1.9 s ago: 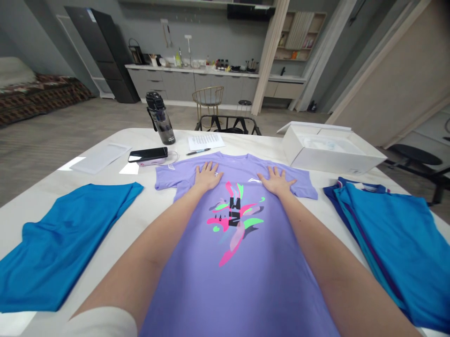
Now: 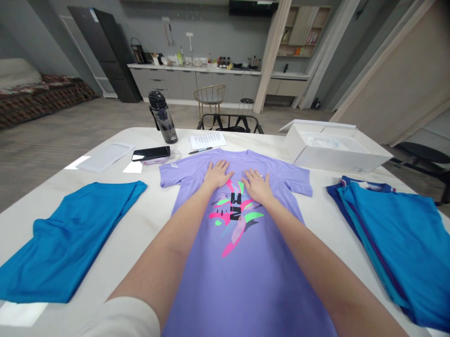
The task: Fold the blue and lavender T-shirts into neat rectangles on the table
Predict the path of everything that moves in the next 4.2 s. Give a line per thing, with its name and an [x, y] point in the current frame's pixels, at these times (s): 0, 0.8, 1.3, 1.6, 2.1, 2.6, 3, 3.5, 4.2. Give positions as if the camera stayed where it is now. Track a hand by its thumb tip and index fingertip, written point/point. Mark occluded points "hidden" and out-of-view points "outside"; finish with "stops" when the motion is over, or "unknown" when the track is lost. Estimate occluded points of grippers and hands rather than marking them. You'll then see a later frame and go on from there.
left hand: [233, 172]/[230, 163] [236, 199]/[236, 191] [234, 230]/[231, 210] [232, 257]/[233, 230] [236, 323]/[235, 276] [216, 323]/[220, 281] outside/[209, 292] [219, 239]/[219, 219] [233, 186]/[231, 177]
right hand: [243, 179]/[245, 171] [239, 192]/[243, 182] [248, 225]/[252, 207] [250, 249]/[256, 222] [253, 302]/[254, 262] [290, 321]/[284, 282] outside/[301, 294] [262, 245]/[261, 225] [255, 186]/[257, 178]

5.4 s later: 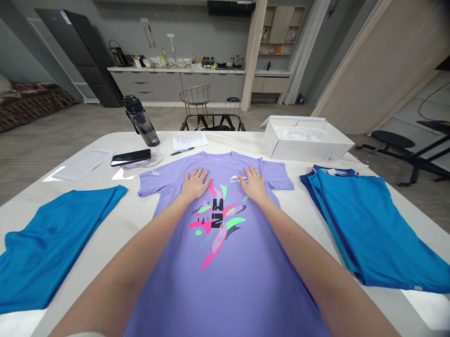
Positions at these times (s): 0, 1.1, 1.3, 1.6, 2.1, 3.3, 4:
lavender T-shirt: [221, 239] [230, 227] [228, 228] [230, 224] [211, 223] [200, 230] [198, 232]
left hand: [211, 179]/[208, 171] [240, 157]/[241, 154] [240, 158]/[241, 155] [240, 154]/[242, 153] unknown
right hand: [241, 176]/[245, 170] [289, 165]/[286, 166] [288, 168]/[286, 167] [271, 156]/[273, 160] [223, 151]/[220, 152] [233, 154]/[231, 153] [225, 159]/[227, 157]

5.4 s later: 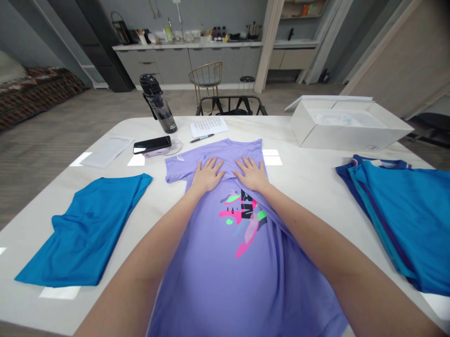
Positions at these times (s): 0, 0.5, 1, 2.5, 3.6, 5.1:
lavender T-shirt: [232, 232] [234, 232] [235, 235] [226, 268] [226, 253] [230, 228]
left hand: [225, 171]/[223, 162] [230, 177]/[235, 169] [266, 214]/[274, 209] outside outside/[254, 328] [171, 163]/[169, 161]
right hand: [234, 171]/[236, 160] [254, 202]/[250, 197] [292, 241]/[288, 226] outside [274, 321]/[273, 307] [207, 157]/[207, 155]

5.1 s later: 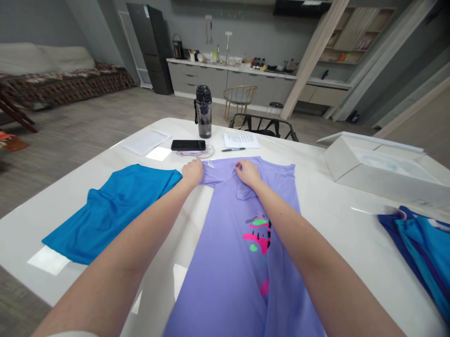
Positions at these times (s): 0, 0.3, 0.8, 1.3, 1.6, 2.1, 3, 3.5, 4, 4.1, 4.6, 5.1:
lavender T-shirt: [246, 249] [244, 246] [250, 238] [258, 245] [260, 248] [256, 249] [258, 250] [257, 252] [257, 252] [257, 253] [256, 250] [259, 249]
left hand: [202, 166]/[199, 164] [201, 163]/[198, 162] [236, 153]/[231, 156] [288, 196]/[276, 188] [275, 211]/[270, 200] [263, 206]/[265, 204] [289, 199]/[284, 196] [255, 163]/[254, 165] [255, 162]/[255, 164] [251, 161]/[252, 163] [248, 166]/[246, 165] [251, 163]/[254, 163]
right hand: [236, 168]/[236, 167] [233, 160]/[233, 155] [243, 156]/[240, 155] [263, 161]/[264, 166] [271, 183]/[280, 186] [274, 182]/[276, 184] [295, 185]/[289, 179] [291, 179]/[289, 178] [292, 179]/[290, 179] [292, 177]/[290, 177] [288, 175]/[286, 175] [286, 174]/[284, 174]

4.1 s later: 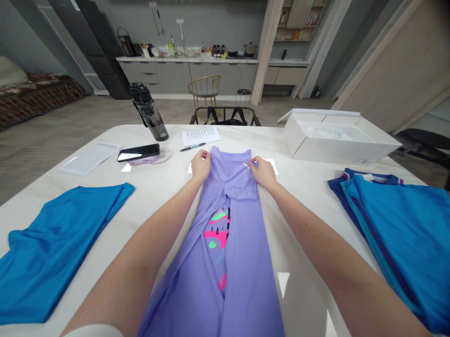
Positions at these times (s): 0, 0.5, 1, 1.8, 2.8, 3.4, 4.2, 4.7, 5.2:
lavender T-shirt: [226, 245] [227, 243] [228, 241] [224, 243] [224, 250] [222, 257] [221, 266] [219, 285] [223, 296]
left hand: [208, 155]/[210, 157] [207, 161]/[206, 161] [209, 157]/[213, 156] [224, 183]/[225, 173] [212, 224]/[212, 205] [202, 228]/[200, 221] [162, 312]/[164, 301] outside outside
right hand: [250, 163]/[250, 163] [247, 162]/[246, 162] [245, 161]/[244, 161] [234, 165]/[235, 162] [224, 220]/[223, 202] [216, 244]/[218, 234] [192, 258]/[188, 254] [187, 287]/[183, 276] [221, 306]/[213, 296]

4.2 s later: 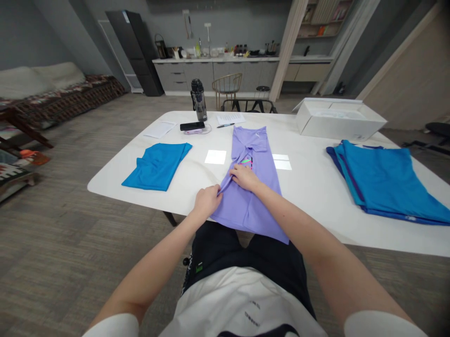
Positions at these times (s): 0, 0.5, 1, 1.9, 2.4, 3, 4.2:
lavender T-shirt: [250, 180] [251, 180] [254, 182] [256, 179] [256, 179] [257, 180] [253, 160]
left hand: [221, 194]/[219, 192] [215, 205]/[216, 205] [237, 217]/[240, 214] [243, 210]/[250, 208] [232, 217]/[242, 221] [237, 222]/[240, 223] [242, 161]/[238, 162]
right hand: [233, 177]/[230, 177] [233, 185]/[229, 183] [251, 193]/[246, 192] [252, 206]/[254, 202] [265, 214]/[258, 212] [290, 219]/[284, 219] [266, 168]/[271, 170]

